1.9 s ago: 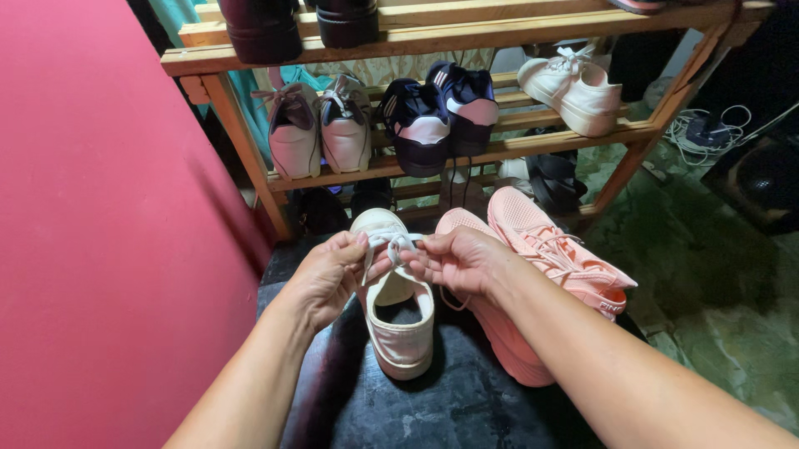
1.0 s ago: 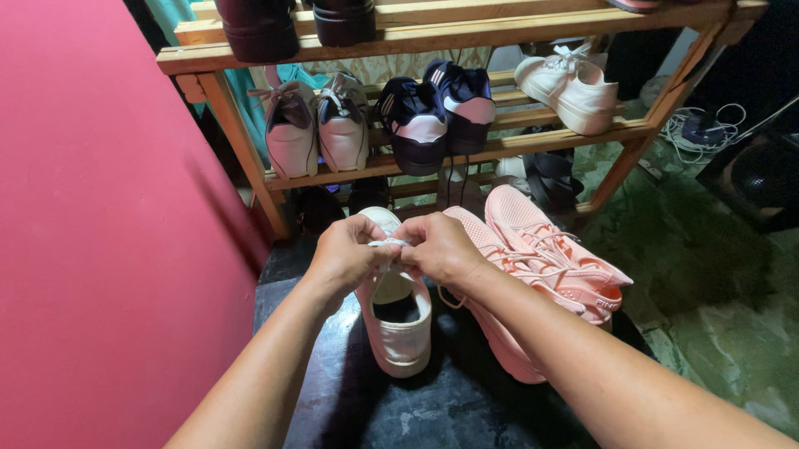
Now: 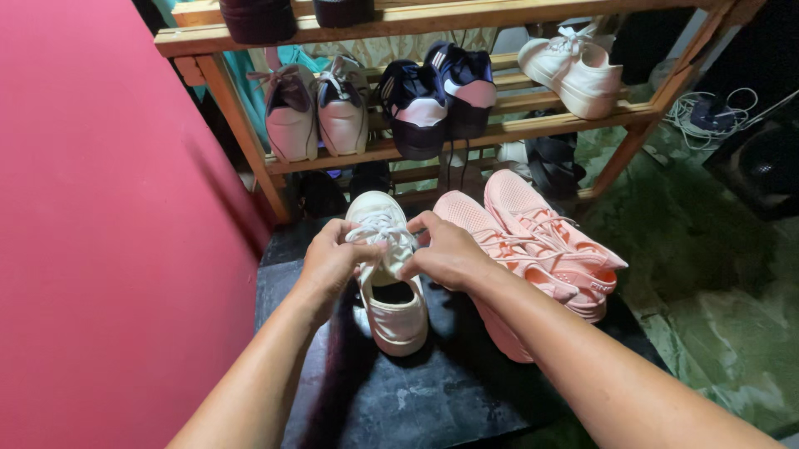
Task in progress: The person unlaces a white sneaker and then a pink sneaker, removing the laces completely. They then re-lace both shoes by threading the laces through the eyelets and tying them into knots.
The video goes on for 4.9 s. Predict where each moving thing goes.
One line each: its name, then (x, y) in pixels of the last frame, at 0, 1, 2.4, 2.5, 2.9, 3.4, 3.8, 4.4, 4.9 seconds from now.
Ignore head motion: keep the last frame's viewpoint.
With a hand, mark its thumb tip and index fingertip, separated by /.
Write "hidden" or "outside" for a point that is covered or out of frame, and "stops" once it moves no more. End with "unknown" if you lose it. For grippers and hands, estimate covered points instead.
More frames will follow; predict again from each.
white canvas sneaker: (388, 274) (434, 220) (541, 86) stops
pink knit sneaker: (506, 264) (506, 264) (435, 331) (441, 330) (443, 308) (400, 286) (398, 281) (393, 296) (393, 296)
pink shoelace: (506, 248) (506, 248) (506, 248) (506, 248) (436, 278) (397, 255) (402, 256) (393, 242) (381, 238)
left hand: (383, 253)/(367, 233) (392, 191)/(395, 199) (434, 331)/(420, 271) (433, 338)/(420, 273) (427, 293)/(416, 270) (375, 274)/(370, 244) (382, 271)/(377, 244) (352, 201)/(352, 205) (282, 129)/(286, 118)
right hand: (401, 273)/(409, 237) (421, 247)/(436, 222) (496, 208)/(504, 186) (472, 242)/(471, 234) (447, 264)/(445, 254) (429, 254)/(425, 243) (451, 271)/(441, 247) (432, 289)/(425, 250) (433, 160)/(418, 154)

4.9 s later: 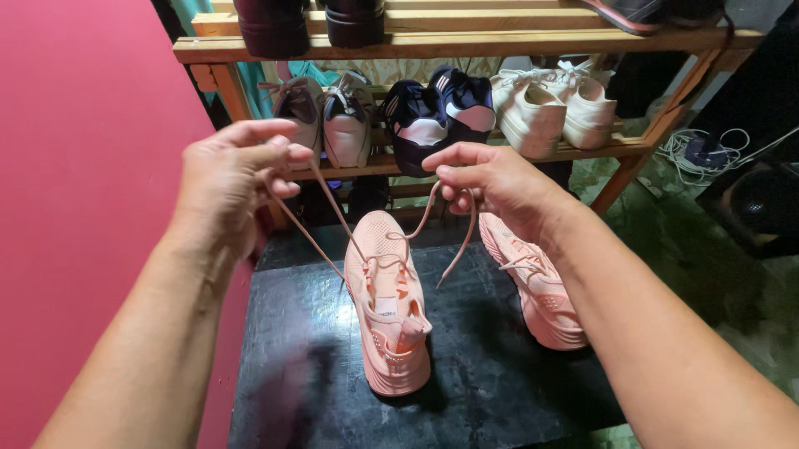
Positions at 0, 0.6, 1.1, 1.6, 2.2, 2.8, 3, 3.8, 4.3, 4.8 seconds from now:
pink shoelace: (381, 249) (384, 239) (386, 252) (391, 254) (402, 250) (393, 259) (394, 258) (384, 253) stops
left hand: (295, 141)/(299, 132) (320, 163)/(325, 165) (341, 195)/(342, 207) (373, 192)/(373, 197) (269, 182)/(269, 187) (351, 200)/(353, 189) (397, 227)/(398, 222) (332, 207)/(331, 211) (325, 211)/(324, 214) (388, 198)/(385, 197)
right hand: (435, 179)/(421, 172) (407, 211)/(414, 224) (425, 175)/(416, 183) (392, 217)/(378, 202) (434, 222)/(438, 233) (412, 232)/(403, 214) (393, 233)/(392, 217) (437, 215)/(441, 218) (447, 181)/(444, 180) (390, 191)/(390, 192)

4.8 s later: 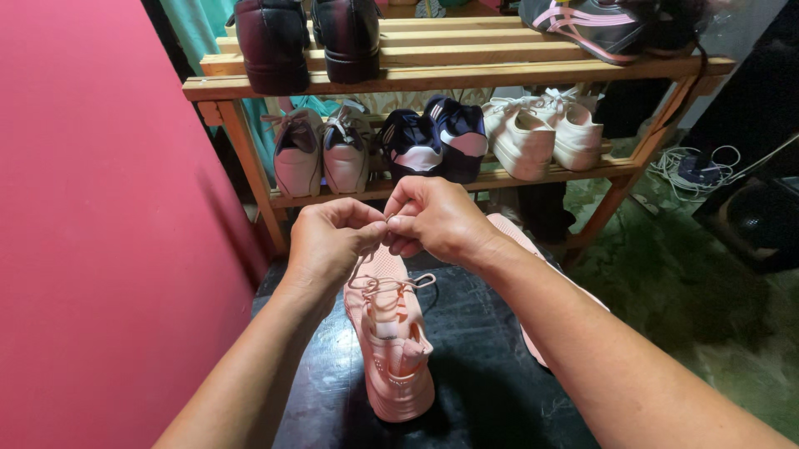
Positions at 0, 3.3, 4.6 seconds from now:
pink shoelace: (381, 277) (389, 185) (379, 289)
left hand: (386, 225)/(383, 224) (397, 200)/(398, 222) (340, 257)/(339, 258)

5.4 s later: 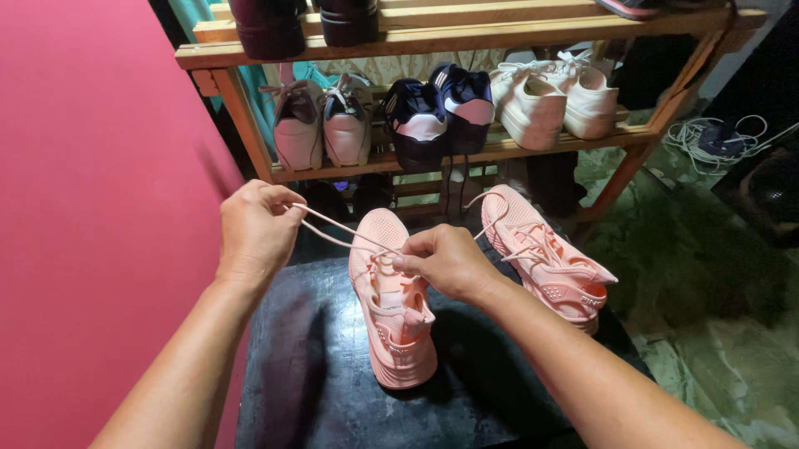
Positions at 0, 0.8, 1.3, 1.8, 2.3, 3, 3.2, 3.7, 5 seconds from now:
pink shoelace: (372, 247) (380, 260) (372, 250) (397, 252) (400, 255) (405, 251) (407, 246) (406, 249) (375, 249)
left hand: (298, 213)/(300, 203) (337, 242)/(341, 238) (339, 226)/(338, 228) (392, 249)/(387, 244) (389, 255)/(391, 249) (396, 259)/(399, 255) (397, 259)/(400, 256) (399, 258)/(402, 252) (229, 91)/(257, 133)
right hand: (397, 264)/(399, 266) (408, 271)/(404, 256) (388, 269)/(413, 259) (408, 263)/(418, 260) (411, 270)/(420, 262) (408, 270)/(418, 261) (409, 265)/(416, 259) (410, 263)/(416, 259) (447, 252)/(444, 257)

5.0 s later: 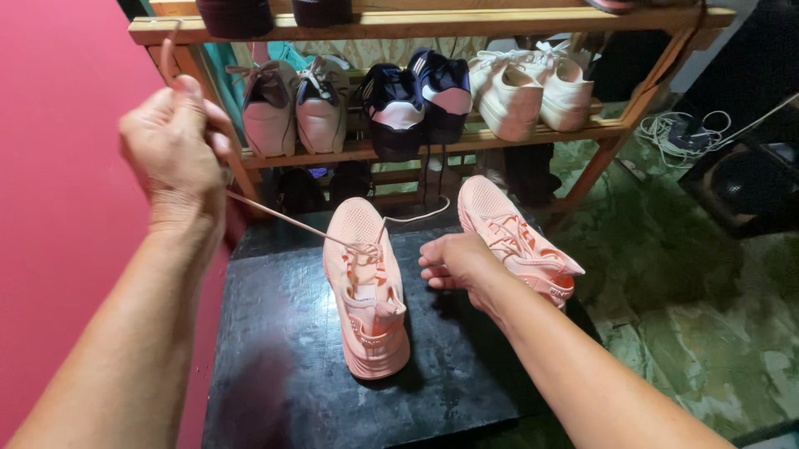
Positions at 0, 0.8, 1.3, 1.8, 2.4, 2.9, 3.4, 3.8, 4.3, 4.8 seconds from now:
pink shoelace: (350, 246) (356, 267) (380, 244) (374, 245) (367, 237) (340, 251) (358, 266) (356, 269) (368, 251) (359, 247)
left hand: (190, 78)/(223, 125) (242, 356)/(230, 345) (363, 273)/(355, 265) (362, 271)/(355, 264) (368, 256)/(356, 247) (272, 184)/(277, 195) (353, 247)/(353, 249) (344, 267)/(345, 261) (364, 245)/(360, 229) (348, 220)/(348, 224)
right hand: (424, 248)/(421, 253) (379, 238)/(399, 224) (404, 198)/(412, 188) (409, 180)/(416, 173) (374, 179)/(375, 158) (382, 267)/(381, 244) (375, 267)/(374, 252) (372, 260)/(375, 252) (380, 213)/(383, 216) (376, 227)/(378, 231)

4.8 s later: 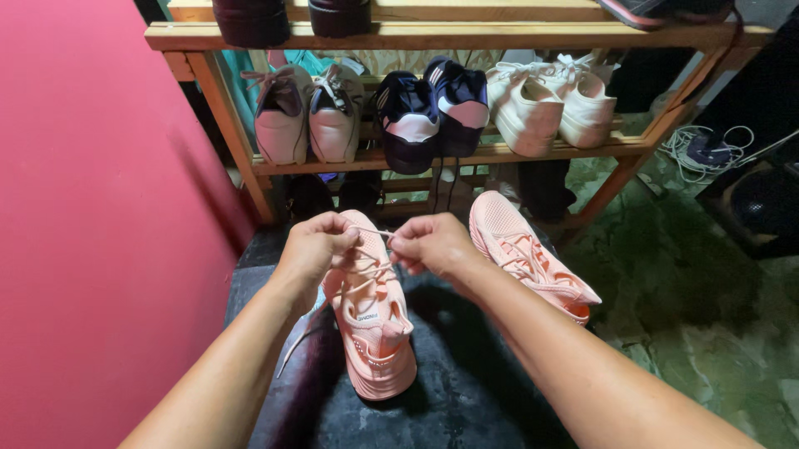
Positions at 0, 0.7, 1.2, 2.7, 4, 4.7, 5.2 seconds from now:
pink shoelace: (370, 259) (367, 251) (368, 224) (357, 271) (356, 269) (354, 265) (351, 260)
left hand: (359, 231)/(358, 235) (325, 214)/(318, 212) (376, 208)/(379, 214) (334, 253)/(335, 248) (345, 267)/(346, 264) (349, 268)/(344, 270) (345, 263)/(344, 261)
right hand: (388, 239)/(389, 244) (393, 213)/(392, 218) (405, 145)/(399, 151) (365, 268)/(381, 259) (357, 295)/(369, 281) (353, 280)/(360, 279) (351, 271)/(361, 274)

